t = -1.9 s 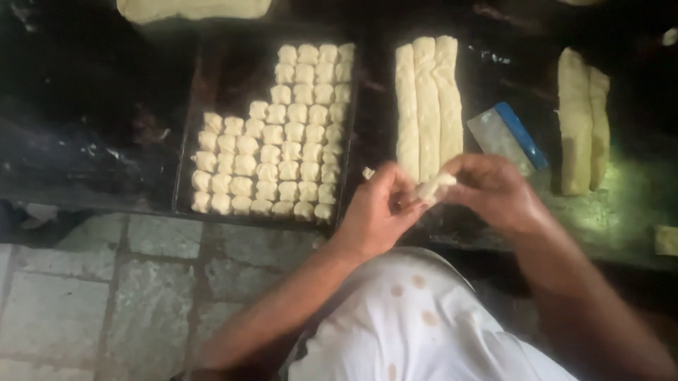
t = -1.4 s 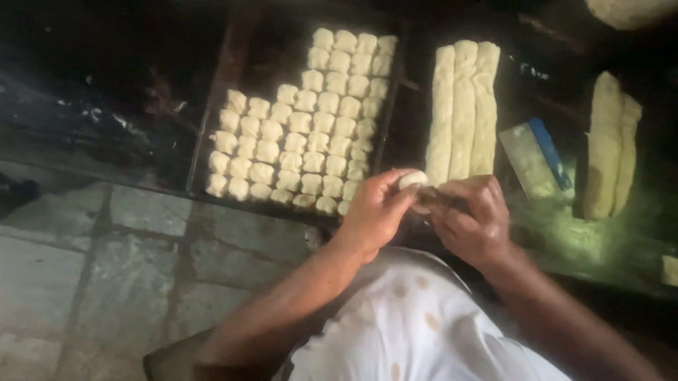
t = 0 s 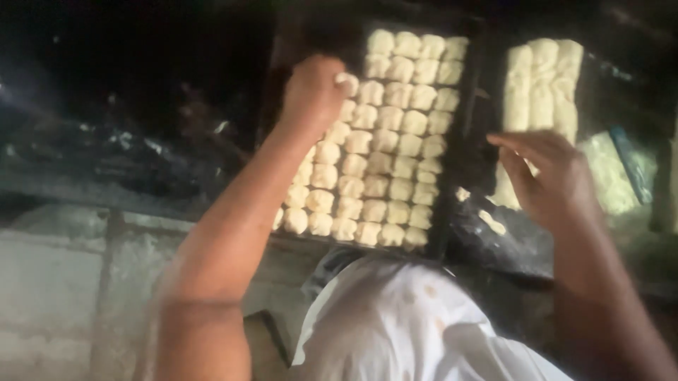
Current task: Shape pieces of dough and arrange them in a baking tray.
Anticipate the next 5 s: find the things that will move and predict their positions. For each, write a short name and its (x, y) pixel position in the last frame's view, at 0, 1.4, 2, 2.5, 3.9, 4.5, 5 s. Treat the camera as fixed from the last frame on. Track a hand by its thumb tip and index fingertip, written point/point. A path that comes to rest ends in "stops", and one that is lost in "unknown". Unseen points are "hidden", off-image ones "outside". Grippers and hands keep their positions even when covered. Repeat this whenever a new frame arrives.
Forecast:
small dough piece: (345, 83) (308, 80) stops
small dough piece: hidden (504, 232) (493, 234) (444, 209) (459, 178) (502, 201) (479, 217)
left hand: (343, 79)/(339, 79) (492, 229)/(503, 216) (485, 246)/(472, 231) (444, 221)/(449, 194) (459, 184)/(456, 166) (490, 207)/(501, 193) (478, 217)/(478, 200)
right hand: (506, 148)/(495, 139) (522, 249)/(524, 225) (497, 230)/(493, 214) (473, 216)/(465, 214) (469, 226)/(468, 215) (507, 237)/(514, 212) (497, 220)/(492, 210)

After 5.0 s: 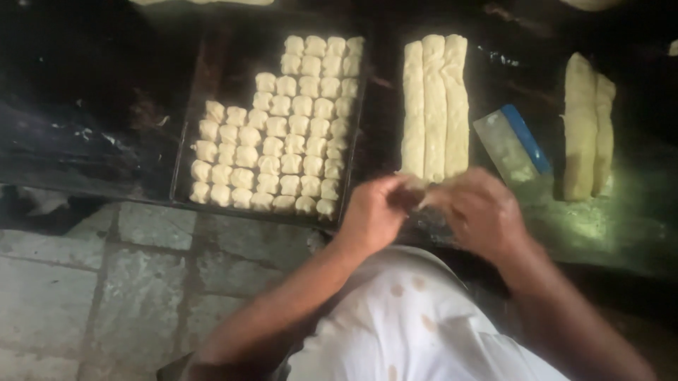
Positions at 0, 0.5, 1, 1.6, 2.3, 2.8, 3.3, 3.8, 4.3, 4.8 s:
small dough piece: (415, 193) (391, 206) (392, 187) (282, 86) (265, 64) stops
small dough piece: outside outside outside outside outside outside outside outside (497, 198) (452, 199)
left hand: (415, 194)/(417, 180) (355, 179)/(344, 142) (269, 189)/(269, 171) (225, 201)/(223, 187) unknown
right hand: (435, 197)/(429, 187) (400, 196)/(400, 192) (391, 197)/(391, 187) (291, 83)/(280, 72) (370, 101)/(369, 98) (593, 188)/(591, 186) outside outside (492, 248)/(485, 227) (603, 201)/(605, 196)

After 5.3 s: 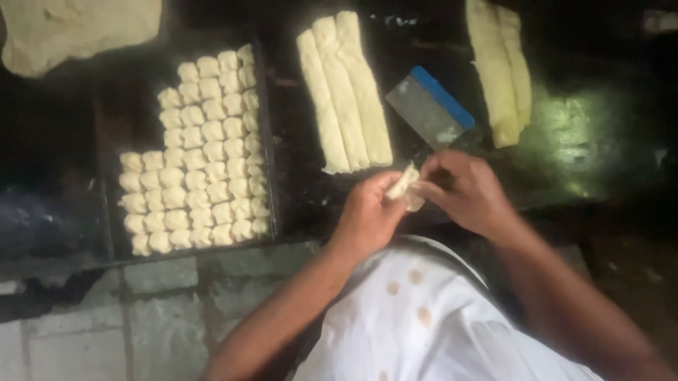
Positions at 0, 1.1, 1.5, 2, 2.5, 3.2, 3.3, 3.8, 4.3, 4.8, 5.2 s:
small dough piece: (404, 185) (380, 176) (339, 179) hidden hidden (210, 84) stops
long dough strip: (369, 90) (369, 90) (369, 90) (369, 90) (369, 90) (369, 90) (369, 90) (369, 90) (369, 90) (394, 109) (414, 223)
left hand: (400, 198)/(406, 184) (377, 195)/(368, 170) (349, 184)/(359, 168) (318, 192)/(279, 147) (208, 213)/(196, 191) (160, 246)/(152, 231) (154, 244)/(146, 228) (196, 125)/(194, 126) (198, 84)/(192, 76) (301, 170)/(287, 149) (392, 173)/(409, 156)
right hand: (422, 192)/(431, 176) (393, 176)/(388, 162) (360, 206)/(354, 191) (340, 188)/(335, 175) (364, 181)/(361, 159) (215, 71)/(209, 61) (218, 66)/(218, 57) (270, 77)/(274, 78) (425, 127)/(425, 117) (375, 45)/(371, 20) (470, 258)/(464, 227)

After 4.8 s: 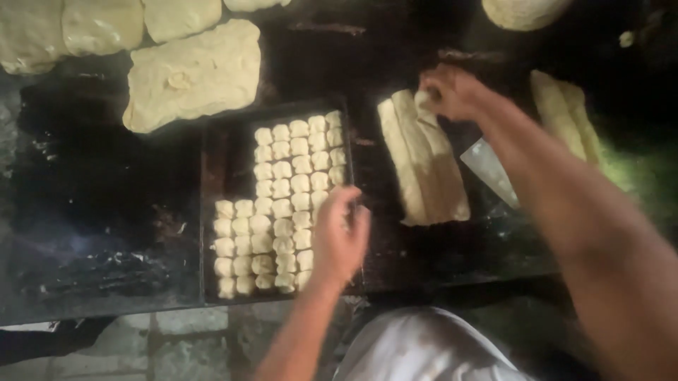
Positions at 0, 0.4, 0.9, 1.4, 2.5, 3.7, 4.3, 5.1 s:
long dough strip: (445, 161) (477, 268) (659, 249) (658, 245) (567, 233) (521, 212) (555, 207) hidden
dough scraper with blue handle: (489, 169) (489, 169) (489, 169) (489, 169) (489, 169) (489, 162) (484, 217) (642, 212)
small dough piece: hidden hidden hidden hidden hidden hidden (442, 240) (452, 249)
left hand: (362, 210)/(351, 190) (447, 218)/(465, 201) (603, 248)/(587, 253) (606, 253)/(585, 249) (466, 254)/(461, 237) (427, 237)/(426, 228) (431, 241)/(429, 233) (444, 241)/(443, 230)
right hand: (427, 106)/(424, 87) (539, 307)/(530, 273) outside outside (478, 273)/(482, 251) (488, 172)/(514, 147) (494, 231)/(499, 215) (660, 220)/(672, 218)

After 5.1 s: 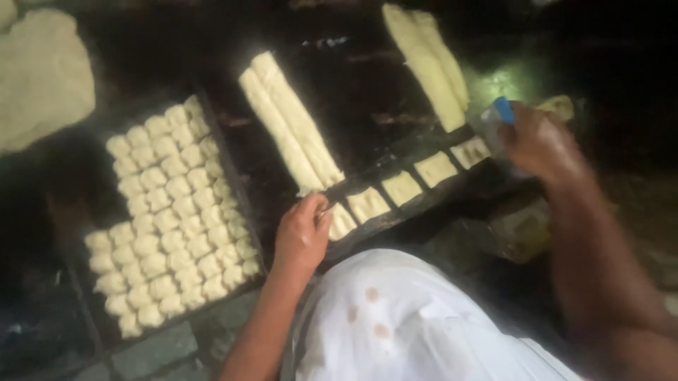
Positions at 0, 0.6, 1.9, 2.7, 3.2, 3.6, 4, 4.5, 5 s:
dough scraper with blue handle: (494, 125) (551, 87) (313, 129) stops
small dough piece: (339, 221) (345, 225) (295, 248) (319, 227) (330, 225) (341, 220) (327, 227) (280, 243) (270, 243)
left hand: (329, 216)/(325, 205) (335, 220)/(328, 200) (302, 240)/(315, 228) (332, 230)/(339, 215) (340, 233)/(336, 211) (351, 229)/(347, 210) (329, 227)/(323, 209) (299, 245)/(300, 225) (253, 252)/(208, 219)
right hand: (509, 128)/(519, 121) (577, 96)/(584, 91) (317, 257)/(307, 236) (351, 222)/(341, 220) (460, 137)/(455, 129) (455, 127)/(460, 129) (389, 227)/(381, 226) (324, 251)/(314, 247) (288, 229)/(283, 222)

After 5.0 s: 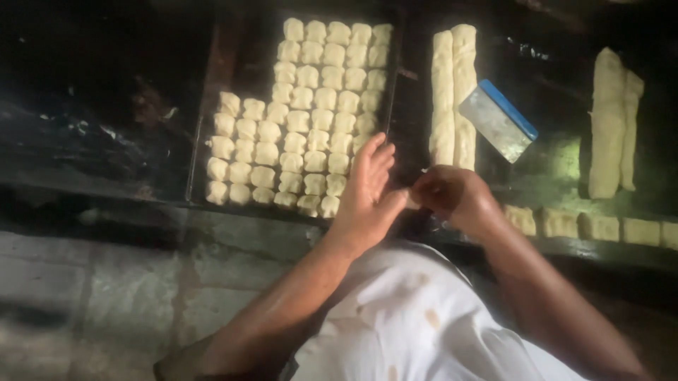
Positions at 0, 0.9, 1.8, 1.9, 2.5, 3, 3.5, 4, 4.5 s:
small dough piece: (413, 199) (263, 90) (277, 95) stops
small dough piece: (502, 232) (502, 232) (502, 232) (502, 225) (489, 219) (487, 216) (499, 228) (473, 233) (519, 231)
left hand: (401, 196)/(383, 141) (255, 145)/(243, 124) (310, 111)/(307, 87) (360, 140)/(360, 117) (461, 221)/(464, 211) (463, 224)/(465, 203) (487, 241)/(488, 227) (449, 215)/(463, 210) (486, 239)/(480, 229)
right hand: (422, 196)/(419, 187) (276, 96)/(288, 85) (525, 207)/(527, 196) (506, 230)/(511, 217) (625, 215)/(627, 212) (600, 267)/(593, 262) (490, 215)/(494, 198) (463, 247)/(473, 224) (503, 225)/(493, 211)

